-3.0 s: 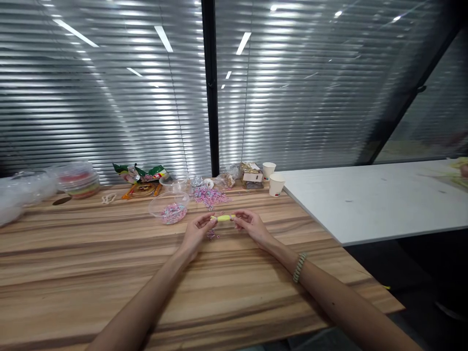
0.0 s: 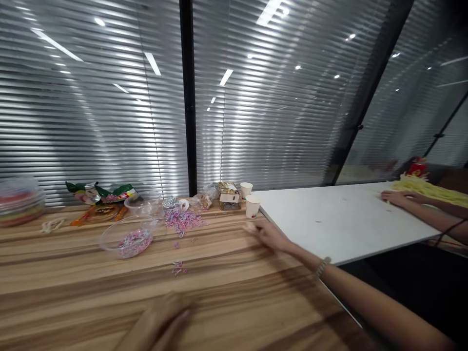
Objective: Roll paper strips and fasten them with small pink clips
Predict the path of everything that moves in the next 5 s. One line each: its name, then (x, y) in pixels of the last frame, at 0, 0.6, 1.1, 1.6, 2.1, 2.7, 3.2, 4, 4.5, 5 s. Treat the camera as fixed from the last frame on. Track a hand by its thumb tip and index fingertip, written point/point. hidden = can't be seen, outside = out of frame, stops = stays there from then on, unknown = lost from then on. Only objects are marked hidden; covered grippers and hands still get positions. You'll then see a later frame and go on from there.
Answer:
bunch of pale wooden craft sticks: (251, 225) (185, 260) (193, 262) (193, 268) (185, 264) (189, 260) (195, 256) (203, 257) (205, 247) (203, 255)
right hand: (255, 228)/(257, 230) (188, 258)/(185, 267) (196, 254)/(191, 262) (193, 261)/(187, 276) (191, 276)/(181, 267) (196, 265)/(192, 254) (200, 252)/(196, 247) (205, 247)/(197, 248) (207, 244)/(201, 251) (198, 260)/(196, 260)

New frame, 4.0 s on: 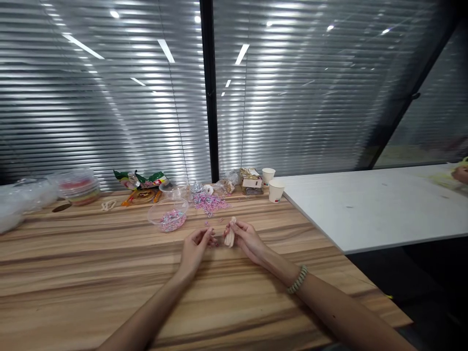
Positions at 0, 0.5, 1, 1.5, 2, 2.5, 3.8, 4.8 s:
bunch of pale wooden craft sticks: (230, 233) (231, 225) (229, 231) (229, 233) (229, 234) (232, 230) (217, 234) (219, 237)
small pink and blue band: hidden (211, 241) (213, 241) (214, 240) (218, 241) (224, 240) (216, 237) (220, 240)
left hand: (213, 231)/(215, 230) (215, 244)/(210, 243) (214, 240)/(213, 243) (216, 237)/(216, 241) (222, 242)/(221, 238) (225, 246)/(224, 248) (215, 236)/(215, 228) (222, 242)/(223, 239)
right hand: (233, 224)/(224, 226) (233, 222)/(226, 228) (227, 235)/(223, 236) (224, 242)/(219, 237) (224, 240)/(226, 243) (227, 233)/(227, 237) (226, 237)/(216, 234) (226, 238)/(224, 239)

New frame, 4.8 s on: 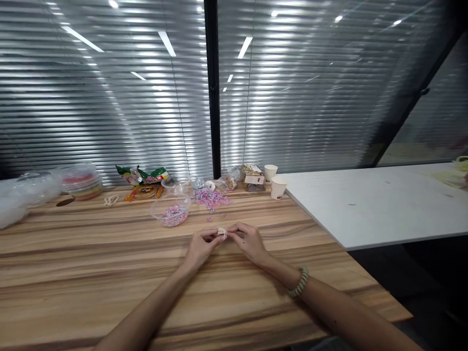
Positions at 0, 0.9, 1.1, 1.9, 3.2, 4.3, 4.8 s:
bunch of pale wooden craft sticks: (222, 232) (222, 234) (219, 238) (222, 236) (229, 227) (237, 225) (235, 225)
left hand: (225, 237)/(226, 235) (222, 232)/(225, 242) (220, 232)/(222, 238) (222, 232)/(224, 235) (221, 233)/(221, 230) (208, 235)/(210, 236) (214, 234)/(214, 236)
right hand: (229, 234)/(227, 234) (231, 233)/(229, 235) (229, 239)/(226, 240) (232, 241)/(227, 239) (230, 227)/(229, 223) (238, 217)/(231, 224) (229, 230)/(227, 225)

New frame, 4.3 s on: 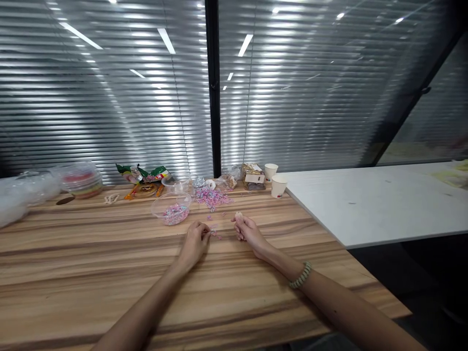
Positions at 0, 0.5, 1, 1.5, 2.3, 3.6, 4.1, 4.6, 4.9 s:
bunch of pale wooden craft sticks: (238, 223) (236, 224) (235, 228) (234, 227) (230, 227) (223, 234) (222, 236) (225, 229) (230, 223)
small pink and blue band: (212, 232) (216, 232) (224, 236) (224, 235) (218, 231) (222, 235) (225, 239) (227, 234) (228, 230)
left hand: (209, 233)/(211, 235) (215, 232)/(215, 234) (225, 235)/(223, 240) (227, 237)/(226, 240) (216, 228)/(222, 227) (224, 237)/(223, 226) (227, 242)/(229, 234) (227, 236)/(229, 240) (228, 236)/(228, 242)
right hand: (239, 215)/(232, 223) (230, 228)/(228, 224) (227, 234)/(226, 233) (228, 233)/(229, 232) (230, 231)/(225, 229) (228, 235)/(225, 242) (227, 238)/(225, 239) (231, 229)/(230, 232) (233, 223)/(233, 228)

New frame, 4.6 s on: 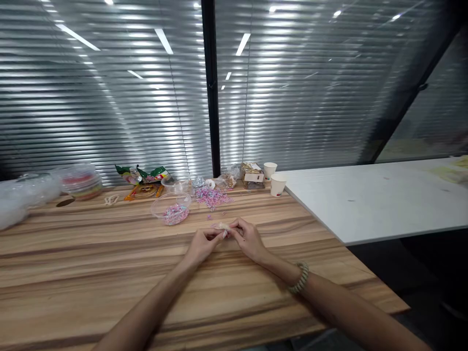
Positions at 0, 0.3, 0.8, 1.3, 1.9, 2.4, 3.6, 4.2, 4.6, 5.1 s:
left hand: (226, 235)/(228, 238) (227, 235)/(227, 241) (221, 230)/(222, 237) (217, 227)/(216, 231) (221, 228)/(223, 229) (218, 232)/(217, 228) (217, 232)/(221, 227) (219, 230)/(221, 230) (212, 226)/(215, 226) (213, 226)/(214, 219)
right hand: (230, 228)/(229, 231) (232, 222)/(232, 226) (231, 221)/(231, 222) (225, 236)/(222, 238) (231, 233)/(226, 236) (230, 226)/(226, 231) (229, 229)/(224, 237) (229, 228)/(223, 229) (235, 219)/(228, 221) (234, 222)/(228, 221)

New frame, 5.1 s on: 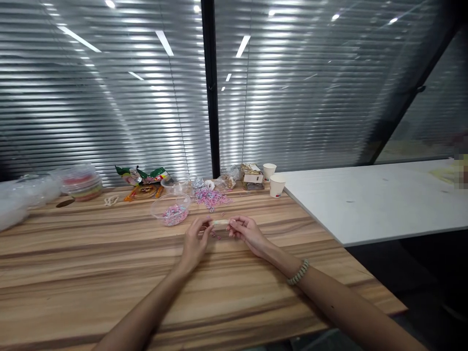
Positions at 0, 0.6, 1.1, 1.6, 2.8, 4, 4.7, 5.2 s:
left hand: (212, 227)/(214, 220) (217, 232)/(219, 227) (213, 233)/(217, 226) (216, 233)/(219, 227) (216, 232)/(219, 227) (222, 237)/(219, 236) (221, 237)/(217, 237) (222, 237)/(217, 231)

